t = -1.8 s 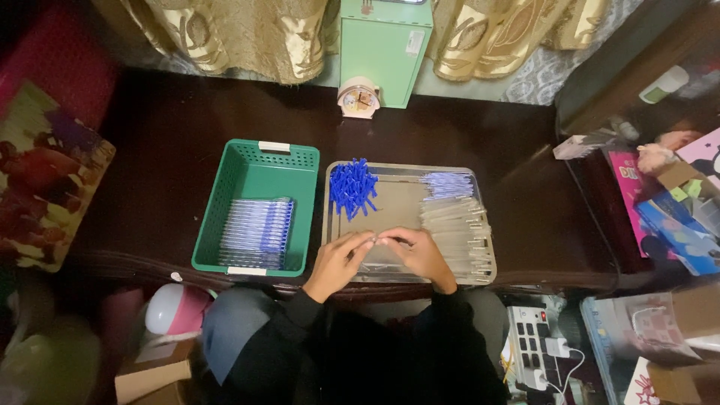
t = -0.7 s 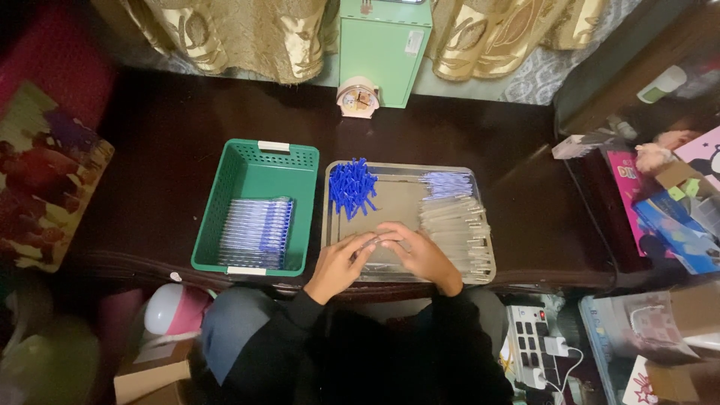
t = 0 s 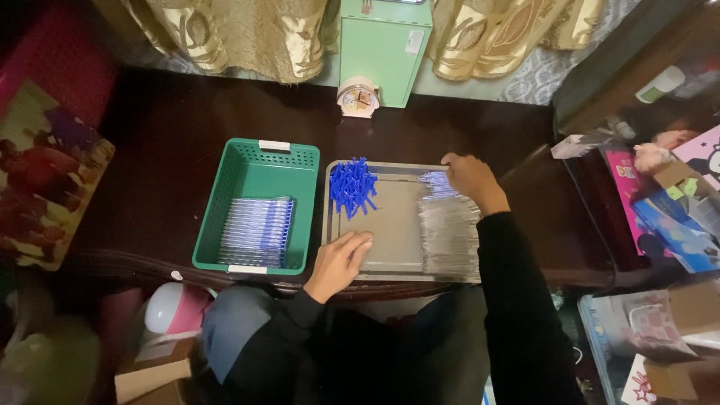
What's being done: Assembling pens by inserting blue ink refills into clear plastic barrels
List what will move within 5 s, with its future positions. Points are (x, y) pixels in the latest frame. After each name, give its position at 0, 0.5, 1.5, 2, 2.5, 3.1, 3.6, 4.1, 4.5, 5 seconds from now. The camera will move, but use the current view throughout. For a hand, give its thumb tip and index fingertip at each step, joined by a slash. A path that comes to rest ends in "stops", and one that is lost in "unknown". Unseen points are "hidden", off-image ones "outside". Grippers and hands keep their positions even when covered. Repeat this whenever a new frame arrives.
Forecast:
blue ink refill: hidden hidden hidden (432, 177) (394, 229) (391, 231) (381, 235) (356, 247) stops
right hand: (451, 171)/(445, 165) (452, 178)/(450, 175) (453, 180)/(457, 179) (433, 183)/(428, 176) (399, 236)/(392, 233) (397, 237)/(390, 234) (393, 239)/(380, 229) (395, 228)/(383, 216) (389, 198)/(388, 198) (368, 173)/(368, 166)

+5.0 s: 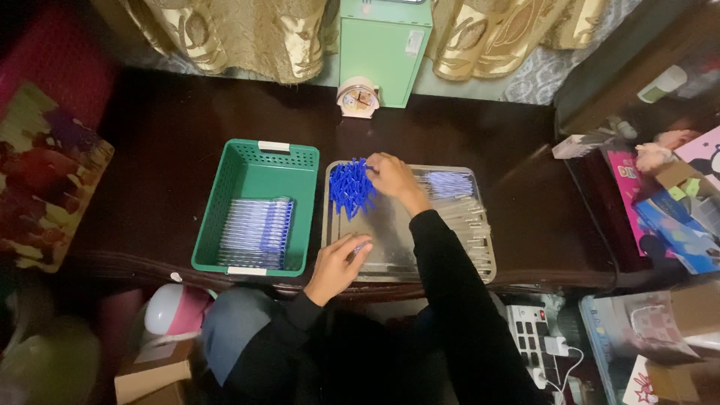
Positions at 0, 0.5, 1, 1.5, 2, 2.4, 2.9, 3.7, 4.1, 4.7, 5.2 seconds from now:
blue plastic pen plunger: hidden hidden hidden (357, 171) (387, 201) (388, 233) (385, 238) (383, 245) (377, 251) stops
right hand: (369, 173)/(369, 166) (353, 175)/(348, 169) (351, 176)/(349, 174) (358, 175)/(359, 172) (392, 205)/(385, 202) (401, 238)/(393, 232) (400, 243)/(393, 237) (396, 248)/(389, 246) (391, 253)/(381, 250) (386, 253)/(377, 250) (386, 256)/(375, 246)

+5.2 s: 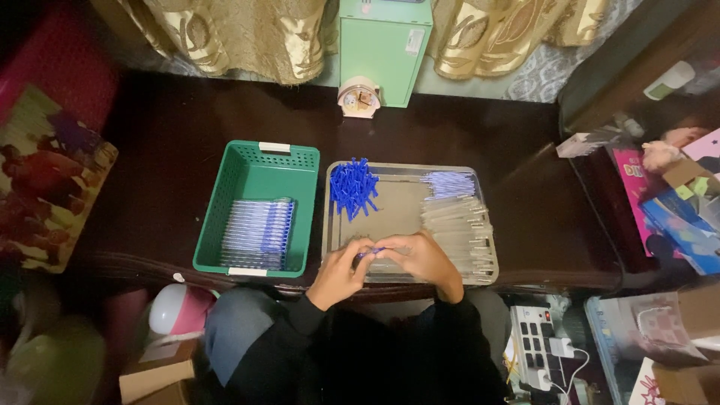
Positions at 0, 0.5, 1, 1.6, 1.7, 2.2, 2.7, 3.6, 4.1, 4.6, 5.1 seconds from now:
clear plastic pen barrel: (359, 255) (330, 259) (267, 238) (254, 247) (254, 248) (255, 246) (255, 247) hidden hidden hidden hidden
blue plastic pen plunger: (374, 251) (353, 258) (289, 239) hidden hidden hidden hidden hidden hidden hidden hidden
left hand: (371, 256)/(372, 246) (329, 276)/(339, 253) (258, 250)/(272, 240) (247, 255)/(246, 256) (249, 255)/(247, 257) (248, 256)/(245, 257) (250, 253)/(247, 256) (274, 238)/(279, 237) (442, 306)/(442, 300) (456, 300)/(452, 299) (456, 299)/(449, 296)
right hand: (385, 256)/(374, 246) (366, 265)/(362, 254) (351, 262)/(347, 244) (357, 253)/(352, 239) (356, 252)/(351, 240) (358, 252)/(352, 241) (360, 252)/(352, 244) (434, 238)/(433, 229) (472, 246)/(472, 232) (478, 245)/(480, 232) (481, 246)/(483, 232)

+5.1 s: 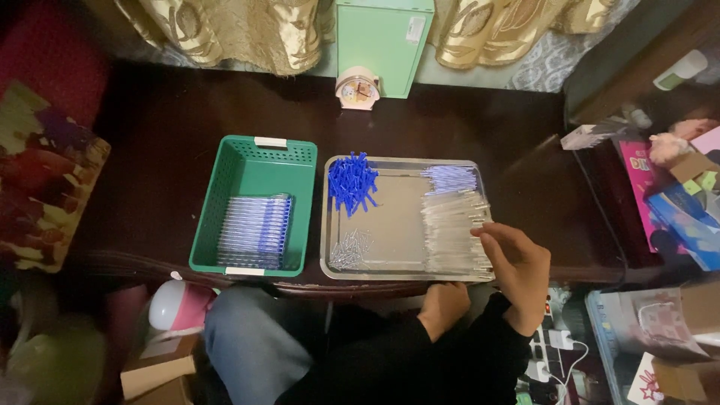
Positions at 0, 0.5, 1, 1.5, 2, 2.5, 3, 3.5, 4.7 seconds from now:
clear plastic pen barrel: hidden hidden (368, 243) (346, 227) (343, 230) (346, 236) (352, 243) stops
left hand: (456, 292)/(449, 289) (437, 296)/(431, 294) (370, 247)/(369, 243) (354, 228)/(359, 218) (351, 229)/(356, 220) (356, 234)/(363, 222) (365, 240)/(374, 226) stops
right hand: (482, 242)/(484, 227) (480, 241)/(483, 226) (427, 231)/(426, 219) (375, 247)/(374, 242) (370, 238)/(371, 234) (376, 232)/(373, 229) (391, 234)/(390, 228) (386, 237)/(385, 232) (416, 217)/(409, 207)

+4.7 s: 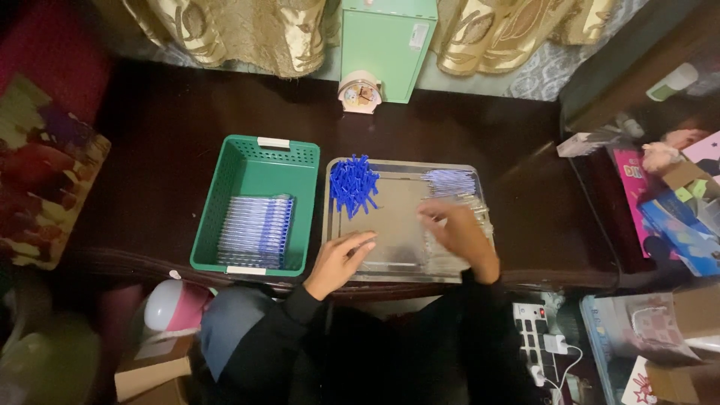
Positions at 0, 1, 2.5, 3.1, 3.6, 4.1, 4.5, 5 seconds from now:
blue ink refill: hidden hidden (442, 174) (402, 222) (397, 228) (389, 230) (361, 239) (358, 242)
right hand: (420, 220)/(414, 211) (459, 174)/(459, 177) (448, 174)/(452, 171) (413, 229)/(408, 221) (404, 235)/(397, 229) (396, 237)/(389, 232) (397, 234)/(390, 226) (390, 195)/(388, 190)

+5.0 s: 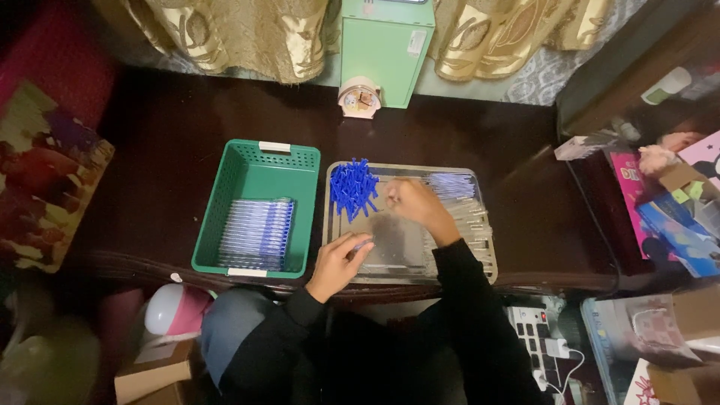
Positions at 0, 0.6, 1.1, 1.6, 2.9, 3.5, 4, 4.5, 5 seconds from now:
blue plastic pen plunger: hidden hidden hidden (366, 168) (394, 228) (376, 241) (372, 243) stops
right hand: (389, 201)/(388, 196) (367, 181)/(370, 171) (360, 175)/(365, 173) (362, 170)/(368, 169) (390, 232)/(381, 224) (383, 244)/(370, 239) (382, 245)/(371, 241) (378, 247)/(369, 245) (370, 252)/(365, 245)

